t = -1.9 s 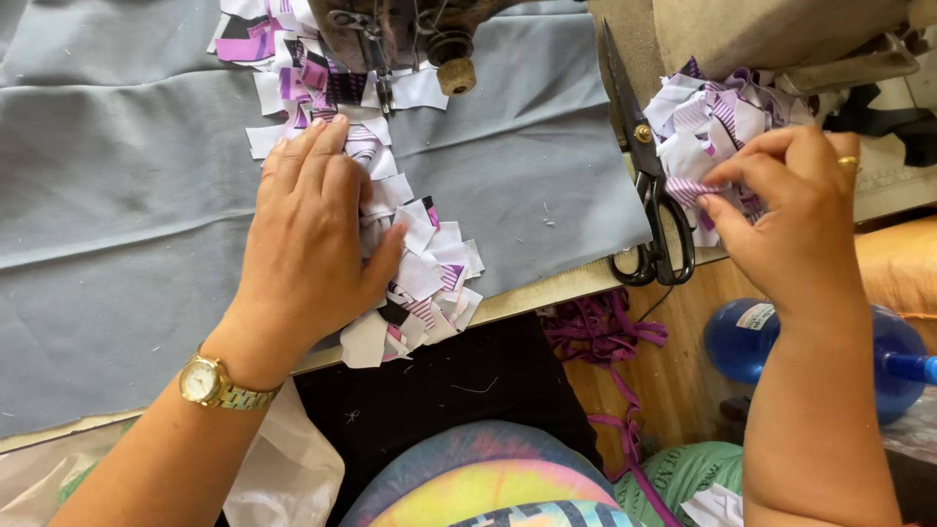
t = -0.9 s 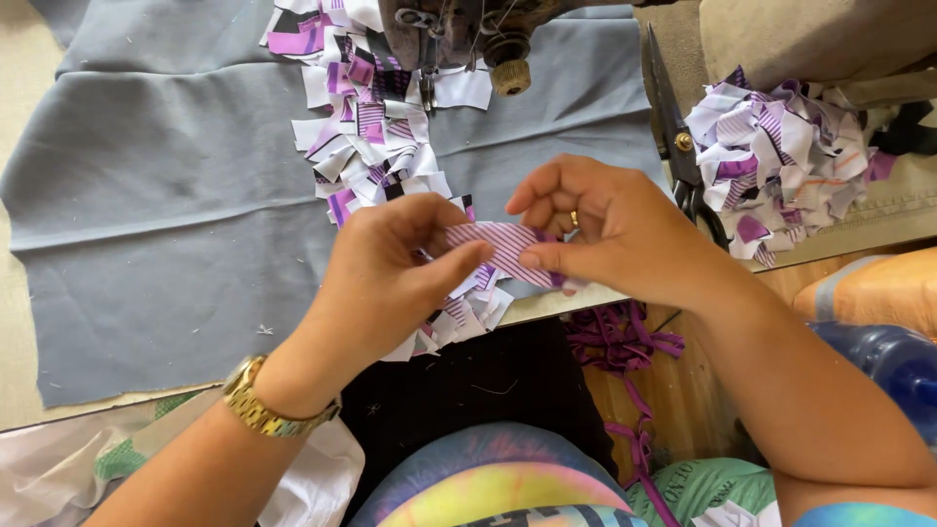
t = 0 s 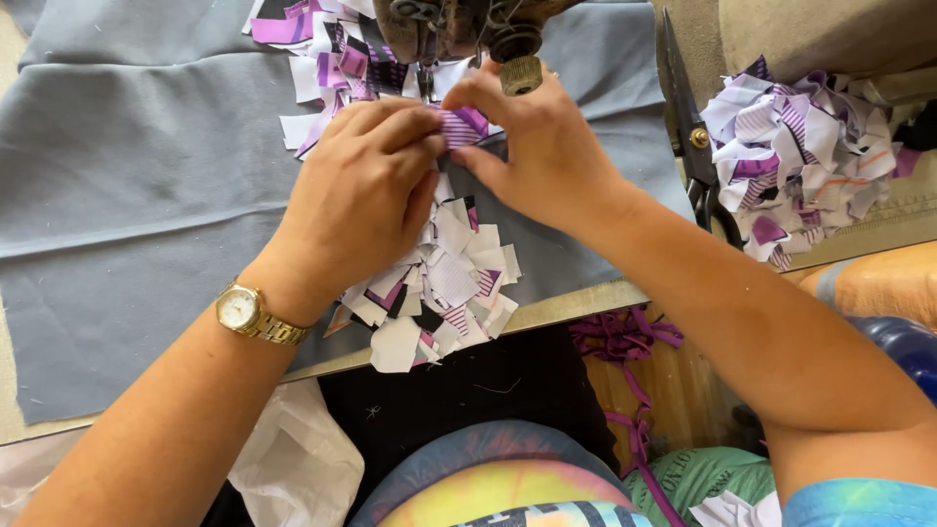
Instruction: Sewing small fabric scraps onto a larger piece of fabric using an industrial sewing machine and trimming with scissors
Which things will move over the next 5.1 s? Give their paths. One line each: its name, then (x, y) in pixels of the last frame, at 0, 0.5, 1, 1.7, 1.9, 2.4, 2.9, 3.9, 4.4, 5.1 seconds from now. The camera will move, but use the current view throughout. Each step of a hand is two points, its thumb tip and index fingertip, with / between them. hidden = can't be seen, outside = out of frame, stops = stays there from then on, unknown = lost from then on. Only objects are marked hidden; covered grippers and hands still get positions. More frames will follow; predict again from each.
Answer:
large gray fabric with sewn-on scraps: (331, 190) (335, 191) (338, 197) (344, 199) (346, 200) (345, 196) (346, 181) (354, 180) (349, 180) (348, 169)
purple and white striped fabric scrap: (460, 127) (445, 126) (447, 126) (444, 123) (442, 122) (443, 112) (448, 105) (442, 108) (433, 109) (439, 87)
left hand: (440, 167)/(447, 142) (423, 162)/(433, 129) (422, 162)/(427, 124) (424, 168)/(431, 125) (423, 166)/(432, 129) (422, 159)/(432, 115) (421, 150)/(429, 109) (410, 199)/(434, 165) (400, 202)/(430, 162) (399, 190)/(428, 148)
right hand: (456, 152)/(457, 110) (459, 155)/(455, 104) (465, 157)/(451, 90) (476, 156)/(463, 102) (475, 157)/(463, 104) (474, 148)/(461, 90) (490, 144)/(473, 77) (465, 221)/(461, 136) (462, 220)/(457, 144) (461, 210)/(460, 125)

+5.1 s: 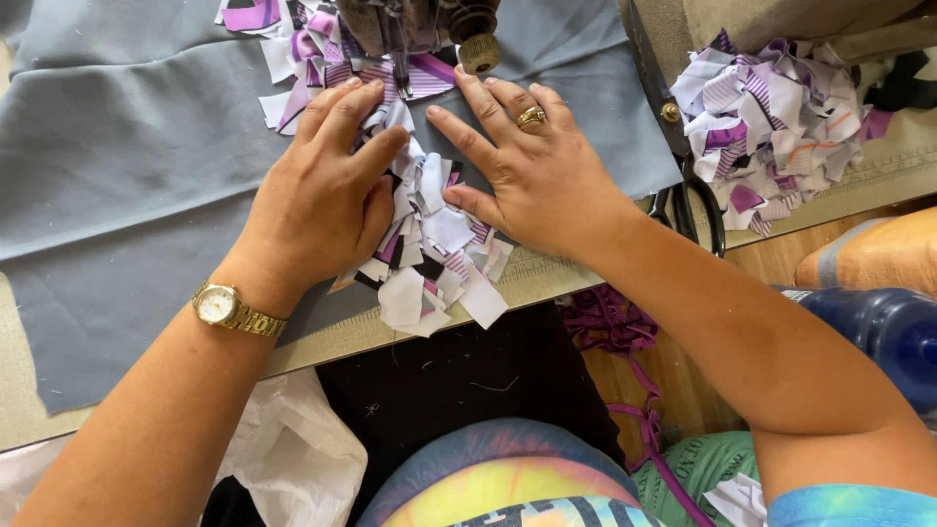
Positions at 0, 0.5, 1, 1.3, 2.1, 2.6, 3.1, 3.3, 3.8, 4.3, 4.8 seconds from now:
large gray fabric with sewn-on scraps: (331, 164) (324, 147) stops
purple and white striped fabric scrap: (410, 78) (413, 72) (391, 70) stops
striped fabric scrap with solid purple band: hidden hidden (729, 130) (777, 123) (655, 173) (508, 220) (431, 95) (428, 105) (434, 112) (412, 110) (416, 105)
left hand: (378, 177)/(403, 134) (368, 167)/(394, 129) (376, 175)/(417, 146) (373, 175)/(395, 165) (420, 181)/(431, 145) (460, 231)/(460, 226) (385, 87)/(365, 120) (373, 104)/(350, 116) (427, 157)/(427, 119) (387, 153)/(403, 124) (384, 151)/(400, 127)
right hand: (441, 196)/(433, 113) (500, 194)/(497, 106) (748, 128)/(754, 116) (810, 100)/(827, 99) (657, 155)/(656, 141) (532, 215)/(527, 196) (451, 88)/(500, 78) (454, 94)/(473, 80) (449, 136)/(430, 100) (453, 168)/(424, 94) (446, 161)/(428, 82)

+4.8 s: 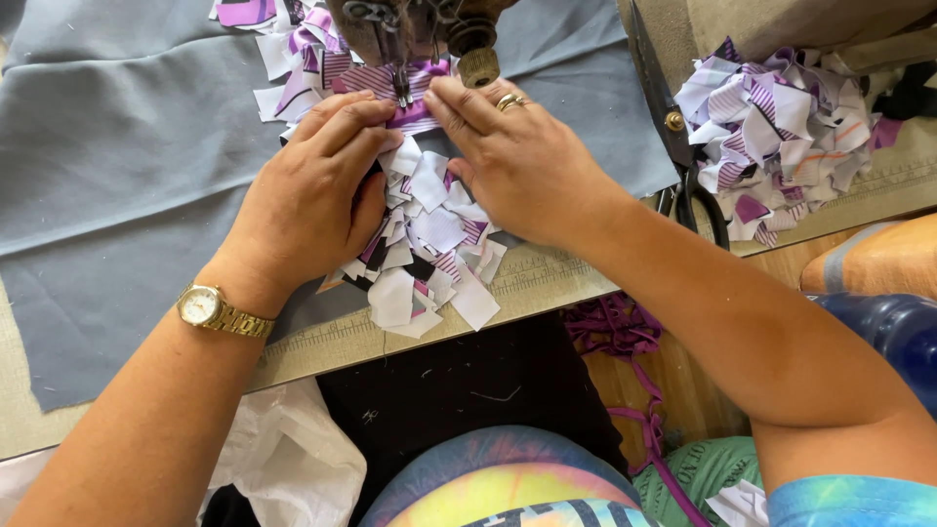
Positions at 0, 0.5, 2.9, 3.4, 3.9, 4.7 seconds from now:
large gray fabric with sewn-on scraps: (325, 154) (320, 134) (316, 145) (290, 133) (296, 138) (314, 142)
striped fabric scrap with solid purple band: (414, 116) (418, 93) (436, 89) stops
left hand: (382, 163)/(398, 139) (370, 153)/(393, 124) outside unknown
right hand: (446, 170)/(428, 92) (450, 147)/(434, 68) (410, 248)/(414, 175) (410, 248)/(416, 174) (412, 248)/(419, 176) (471, 249)/(478, 216)

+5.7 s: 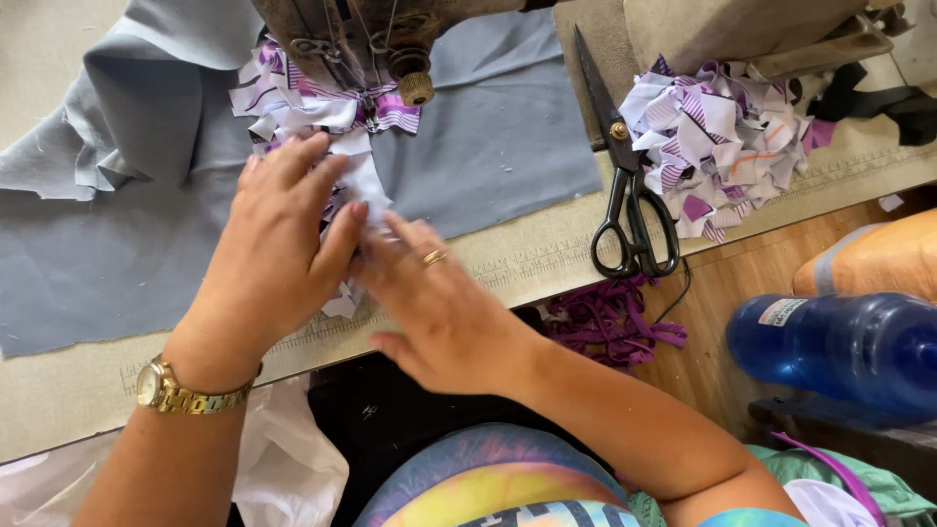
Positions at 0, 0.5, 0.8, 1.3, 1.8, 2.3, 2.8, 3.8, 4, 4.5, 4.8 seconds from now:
large gray fabric with sewn-on scraps: (281, 154) (291, 157) (289, 161) (279, 164) (300, 161) (287, 159) (287, 159) (287, 159) (287, 159) (288, 159) (279, 160)
small white fabric scrap: hidden hidden hidden hidden hidden hidden (786, 88) (424, 178) (439, 145) (451, 154) (425, 191)
left hand: (361, 208)/(349, 157) (448, 277)/(422, 197) (447, 285)/(361, 193) (482, 291)/(402, 200) (443, 291)/(391, 216) (389, 231)/(384, 209) (357, 228)/(366, 230) (383, 179)/(384, 184) (371, 164)/(377, 152) (370, 217)/(343, 164) (366, 187)/(383, 151)
right hand: (374, 332)/(347, 270) (455, 265)/(462, 201) (455, 268)/(466, 204) (453, 270)/(467, 203) (516, 254)/(521, 210) (718, 148)/(724, 141) (816, 80)/(829, 73) (460, 184)/(454, 180) (437, 156)/(443, 148) (466, 143)/(464, 139) (440, 176)/(436, 176)

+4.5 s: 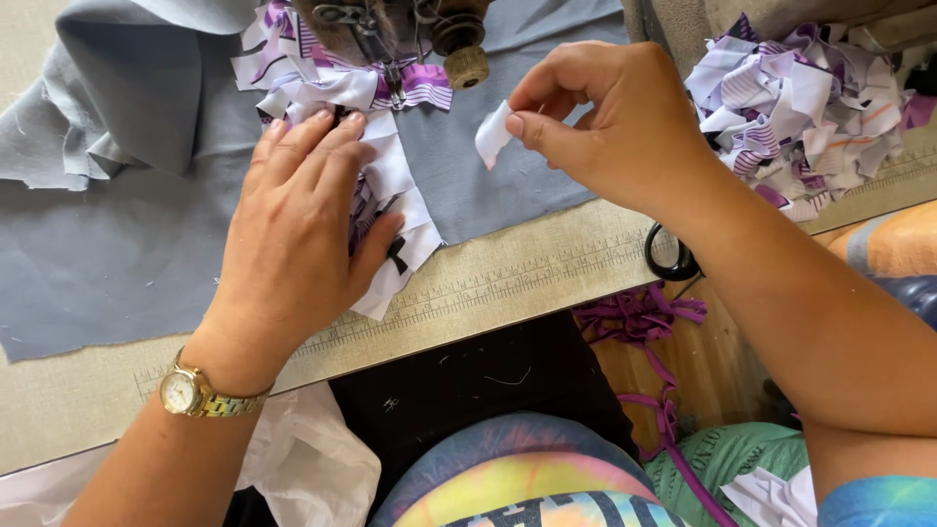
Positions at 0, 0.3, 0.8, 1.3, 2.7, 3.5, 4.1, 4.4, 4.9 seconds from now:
small white fabric scrap: (493, 135) (464, 183) (422, 141) (416, 138) (409, 138) (413, 135) (416, 128) (408, 131) (409, 122)
left hand: (400, 210)/(368, 147) (403, 185)/(422, 139) (371, 139)/(389, 143) (390, 138)/(370, 155) (370, 138)/(396, 136) (348, 148)/(395, 127) (347, 140)/(395, 118) (349, 139)/(391, 135) (348, 128)/(388, 130)
right hand: (511, 122)/(509, 117) (483, 163)/(480, 165) (456, 142)/(452, 131) (448, 132)/(436, 139) (433, 137)/(414, 117) (424, 139)/(417, 106) (435, 145)/(415, 105) (437, 136)/(409, 124) (439, 130)/(409, 111)

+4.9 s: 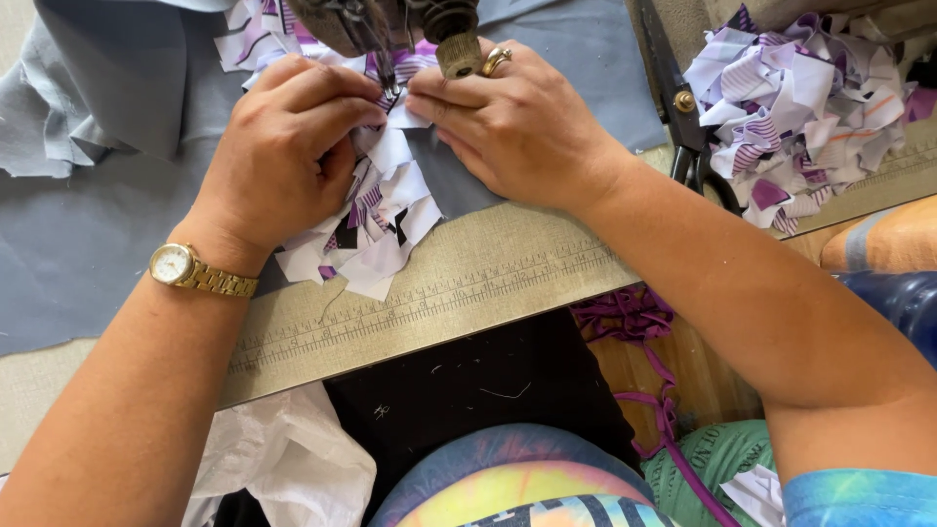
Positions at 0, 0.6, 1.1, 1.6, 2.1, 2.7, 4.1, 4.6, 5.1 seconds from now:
large gray fabric with sewn-on scraps: (293, 124) (288, 103) stops
small white fabric scrap: (403, 113) (406, 89) stops
white fabric scrap with thin purple stripes: hidden hidden hidden hidden hidden (824, 93) (412, 113) (429, 108) (405, 116)
left hand: (340, 120)/(381, 122) (333, 99)/(379, 101) (404, 172)/(405, 157) (401, 177)/(399, 161) (405, 196)/(421, 149) (398, 202)/(426, 190) (346, 121)/(331, 140) (381, 143)/(393, 105) (387, 175)/(393, 136)
right hand: (434, 122)/(404, 103) (444, 111)/(415, 64) (484, 185)/(467, 115) (796, 130)/(774, 116) (747, 153)/(750, 141) (839, 64)/(849, 36) (434, 98)/(442, 67) (441, 117)/(427, 85) (443, 164)/(411, 105)

